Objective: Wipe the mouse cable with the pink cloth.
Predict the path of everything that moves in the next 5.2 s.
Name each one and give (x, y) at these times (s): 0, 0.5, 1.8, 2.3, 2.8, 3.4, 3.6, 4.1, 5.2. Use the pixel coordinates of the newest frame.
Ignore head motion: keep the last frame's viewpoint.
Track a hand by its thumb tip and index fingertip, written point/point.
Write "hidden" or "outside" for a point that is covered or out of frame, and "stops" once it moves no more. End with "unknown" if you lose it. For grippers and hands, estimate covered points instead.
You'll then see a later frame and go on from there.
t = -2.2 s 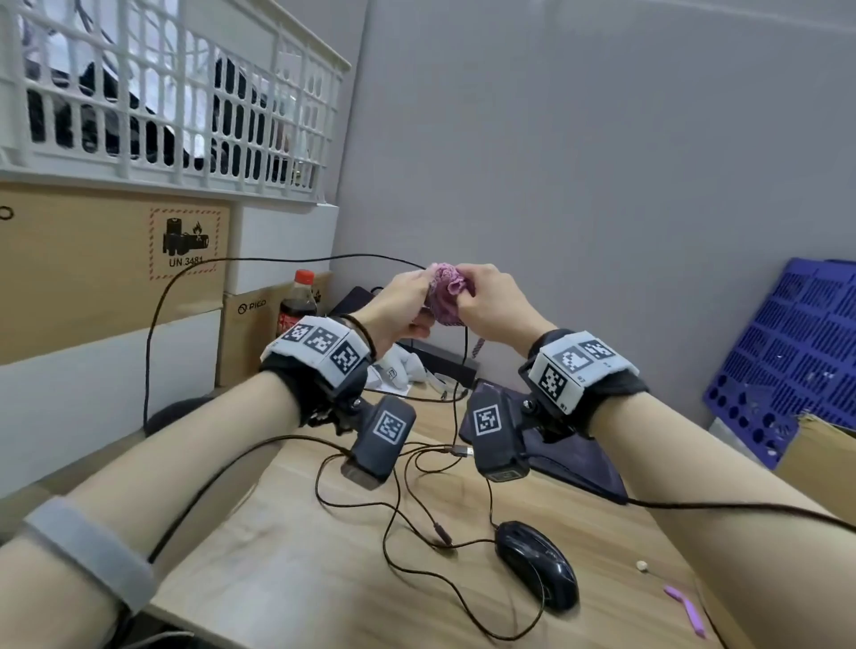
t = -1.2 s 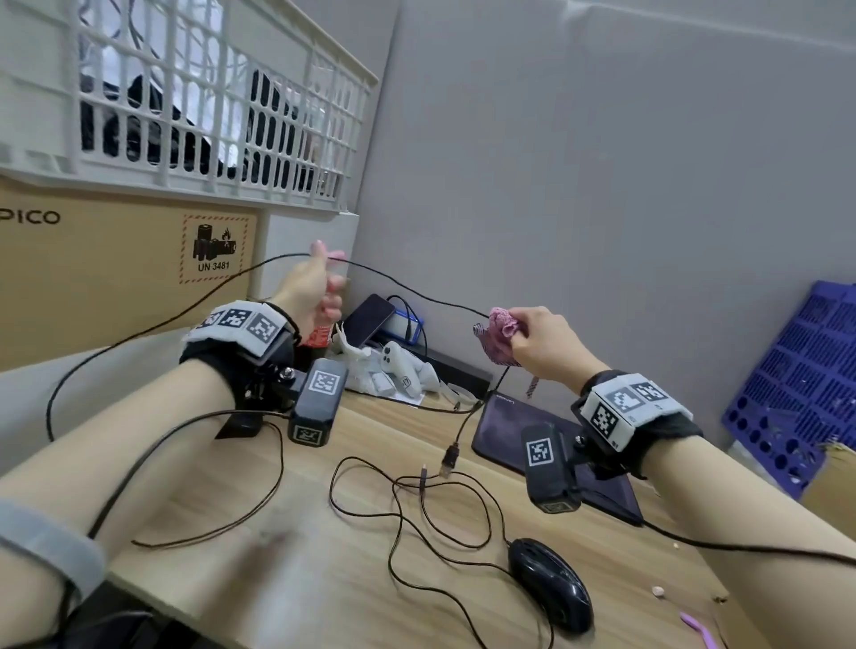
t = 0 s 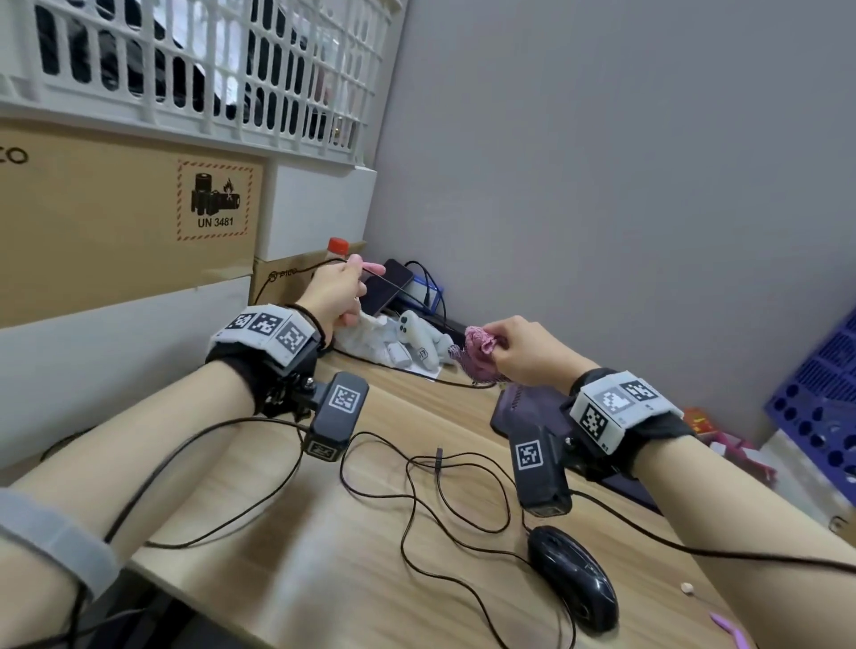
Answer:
pink cloth: (479, 351) (447, 327) (475, 360) (457, 377) (492, 385) (437, 353) (448, 387) (439, 351) (451, 409)
black USB mouse cable: (274, 278) (89, 432) (115, 437) (101, 430) (103, 430) (102, 428) (101, 431) (107, 431) (259, 500)
left hand: (356, 255)/(385, 269) (443, 287)/(454, 306) (465, 291)/(472, 308) (449, 334)/(451, 343) (412, 294)/(409, 304) (440, 302)/(435, 313) (409, 284)/(405, 299) (443, 309)/(442, 314) (252, 338)/(257, 336)
right hand: (492, 345)/(476, 361) (447, 324)/(437, 340) (466, 339)/(460, 374) (449, 362)/(442, 383) (492, 361)/(476, 395) (429, 335)/(417, 354) (444, 379)/(436, 396) (440, 322)/(424, 343) (439, 391)/(434, 406)

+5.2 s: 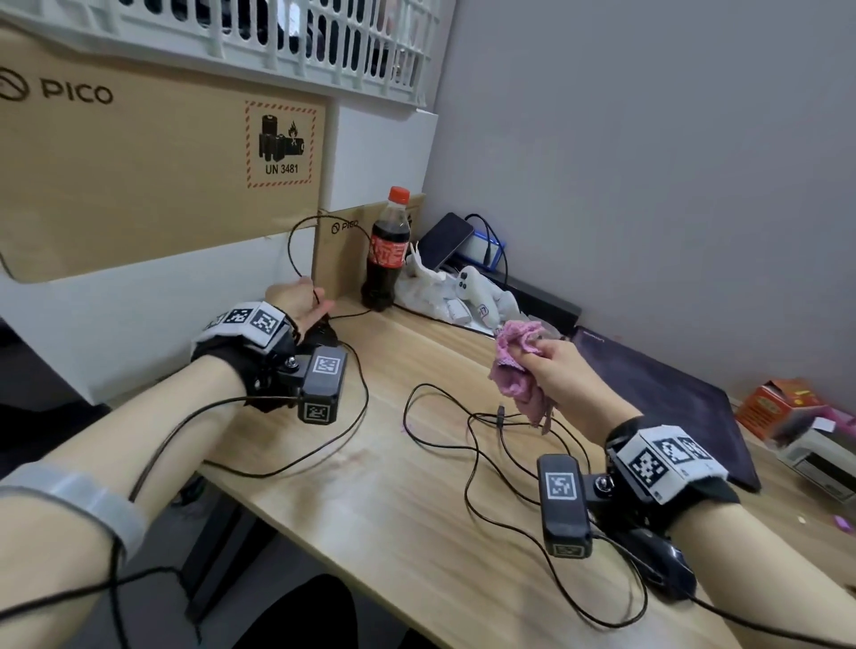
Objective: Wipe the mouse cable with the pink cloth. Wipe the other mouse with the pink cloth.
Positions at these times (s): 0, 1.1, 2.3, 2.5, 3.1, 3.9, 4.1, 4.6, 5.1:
pink cloth: (518, 364) (736, 505) (717, 548) (718, 544) (666, 469) (605, 413) (653, 389) (618, 413) (586, 347)
glossy black wired mouse: (655, 559) (655, 559) (697, 586) (695, 574) (637, 474) (568, 392) (562, 389) (577, 394) (563, 371)
black USB mouse cable: (328, 442) (391, 377) stops
left hand: (318, 289)/(322, 288) (663, 476)/(623, 434) (684, 629)/(674, 487) (674, 613)/(678, 471) (630, 511)/(624, 369) (555, 353)/(579, 388) (543, 343)/(564, 380) (556, 338)/(577, 377) (542, 316)/(572, 357)
right hand: (505, 345)/(499, 361) (725, 483)/(743, 490) (703, 547)/(696, 522) (711, 539)/(699, 518) (653, 463)/(642, 456) (600, 402)/(588, 400) (647, 380)/(640, 365) (614, 413)/(601, 395) (577, 344)/(572, 330)

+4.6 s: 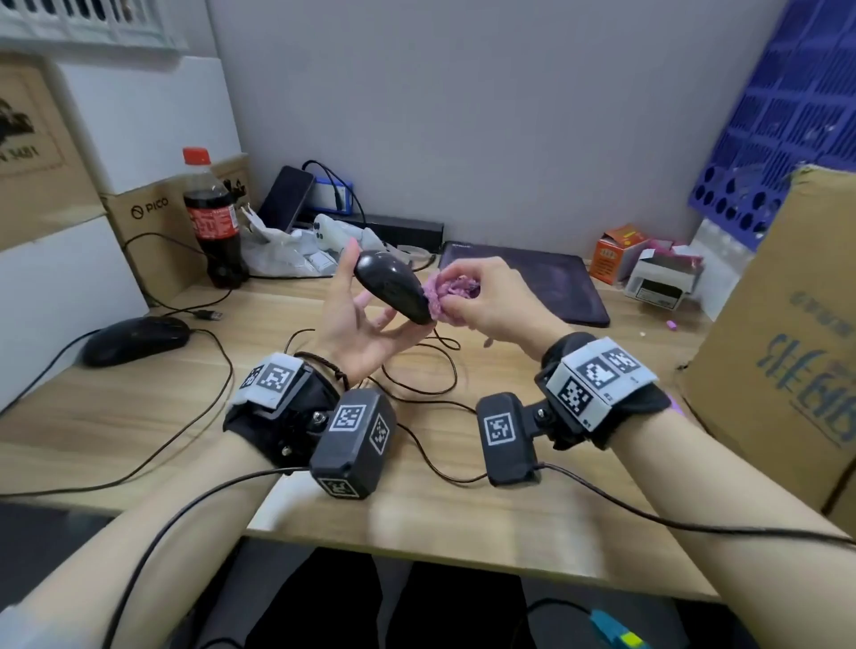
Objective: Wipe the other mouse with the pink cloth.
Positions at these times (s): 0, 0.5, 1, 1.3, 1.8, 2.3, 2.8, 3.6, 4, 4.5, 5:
pink cloth: (448, 293) (405, 244) (417, 230) (402, 253) (397, 235) (407, 266) (412, 300) (414, 276) (394, 263) (380, 241) (400, 264)
glossy black wired mouse: (392, 285) (386, 275) (371, 262) (375, 259) (380, 276) (371, 280) (362, 277) (360, 271) (363, 276) (367, 278) (361, 269)
left hand: (368, 243)/(413, 276) (359, 229)/(410, 262) (347, 218)/(391, 256) (360, 213)/(404, 250) (362, 230)/(406, 259) (352, 238)/(397, 272) (341, 239)/(381, 262) (337, 232)/(384, 261) (343, 237)/(383, 258) (348, 240)/(385, 256) (337, 234)/(372, 256)
right hand: (444, 294)/(430, 283) (394, 244)/(388, 233) (405, 229)/(400, 218) (392, 260)/(388, 248) (383, 237)/(381, 227) (395, 269)/(391, 260) (400, 310)/(395, 301) (403, 279)/(399, 270) (384, 261)/(374, 257) (370, 238)/(364, 230) (394, 267)/(382, 261)

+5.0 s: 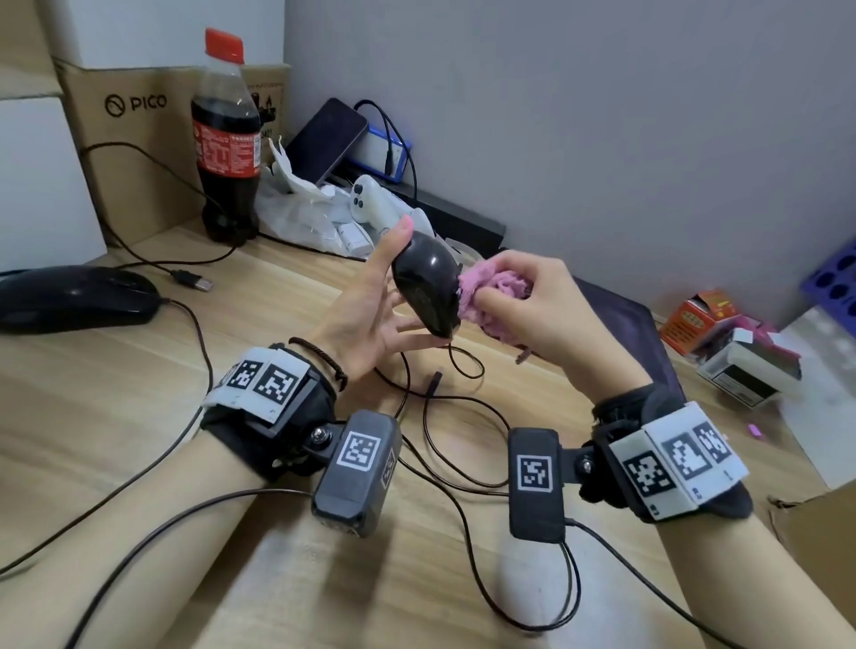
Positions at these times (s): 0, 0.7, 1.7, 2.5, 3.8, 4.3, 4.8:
pink cloth: (490, 296) (496, 277) (501, 255) (500, 249) (486, 240) (534, 268) (506, 272)
glossy black wired mouse: (428, 282) (450, 293) (471, 304) (478, 314) (465, 294) (459, 287) (441, 273)
left hand: (413, 229)/(439, 263) (438, 243)/(478, 286) (485, 276)/(473, 267) (498, 314)/(460, 219) (463, 234)/(459, 231) (445, 236)/(490, 264) (408, 219)/(463, 256)
right hand: (479, 296)/(465, 284) (485, 266)/(464, 257) (487, 250)/(469, 243) (481, 251)/(472, 244) (468, 242)/(466, 231) (518, 264)/(511, 252) (495, 276)/(479, 265)

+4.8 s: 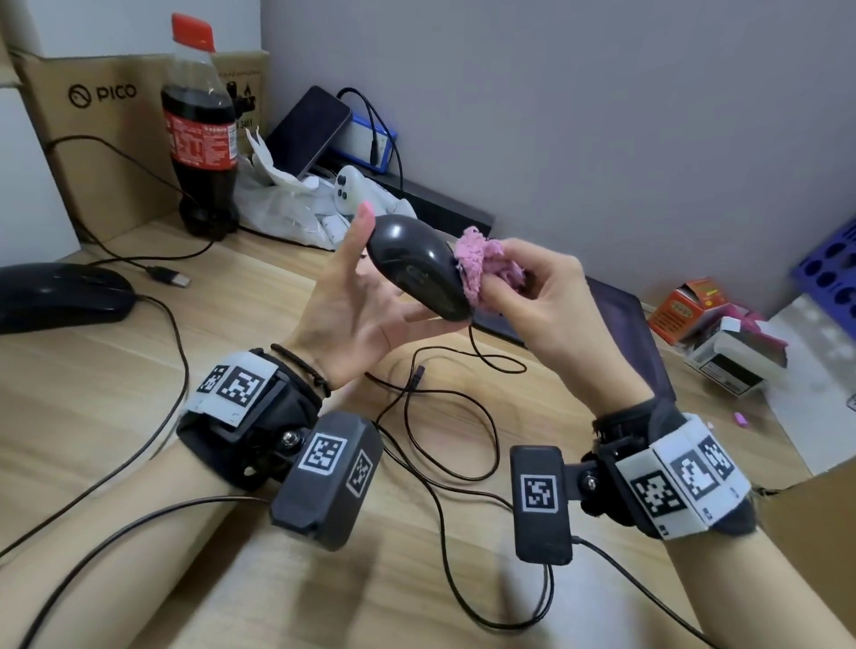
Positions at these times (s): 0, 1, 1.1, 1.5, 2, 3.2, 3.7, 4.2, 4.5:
pink cloth: (483, 265) (438, 229) (463, 243) (496, 276) (475, 281) (439, 258) (443, 249) (483, 255) (433, 272)
glossy black wired mouse: (419, 266) (439, 288) (426, 269) (414, 274) (392, 267) (397, 238) (398, 245) (416, 267) (391, 271)
left hand: (380, 212)/(443, 248) (406, 223)/(457, 237) (383, 210)/(456, 235) (372, 214)/(444, 232) (353, 211)/(437, 231) (385, 216)/(433, 235) (393, 218)/(423, 229) (379, 220)/(416, 249) (367, 219)/(402, 266)
right hand: (472, 269)/(455, 257) (457, 234)/(426, 227) (475, 249)/(447, 226) (510, 283)/(476, 262) (487, 293)/(448, 287) (413, 260)/(418, 247) (427, 250)/(428, 233) (468, 246)/(467, 232) (425, 272)/(418, 265)

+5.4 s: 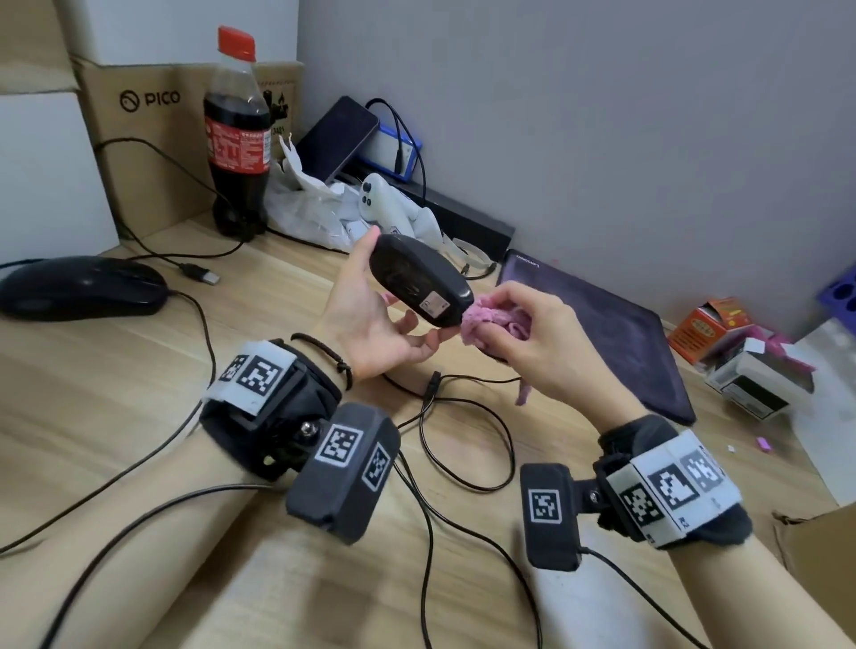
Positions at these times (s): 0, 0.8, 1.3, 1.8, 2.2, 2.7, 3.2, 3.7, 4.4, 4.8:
pink cloth: (492, 325) (484, 297) (480, 259) (490, 317) (520, 312) (508, 310) (525, 311) (508, 330) (498, 297) (512, 310)
glossy black wired mouse: (420, 280) (419, 295) (452, 304) (437, 291) (439, 296) (436, 297) (435, 289) (435, 288) (432, 274) (433, 259)
left hand: (383, 228)/(430, 282) (391, 244)/(448, 285) (438, 243)/(453, 289) (424, 235)/(439, 271) (408, 242)/(450, 286) (407, 250)/(454, 294) (395, 240)/(444, 286) (397, 232)/(445, 283) (407, 220)/(444, 252) (389, 208)/(443, 237)
right hand: (476, 318)/(476, 310) (469, 300)/(475, 290) (468, 250)/(473, 243) (477, 319)/(479, 309) (502, 307)/(507, 299) (489, 311)/(493, 301) (508, 307)/(513, 300) (483, 330)/(490, 316) (482, 289)/(478, 282) (490, 306)/(493, 297)

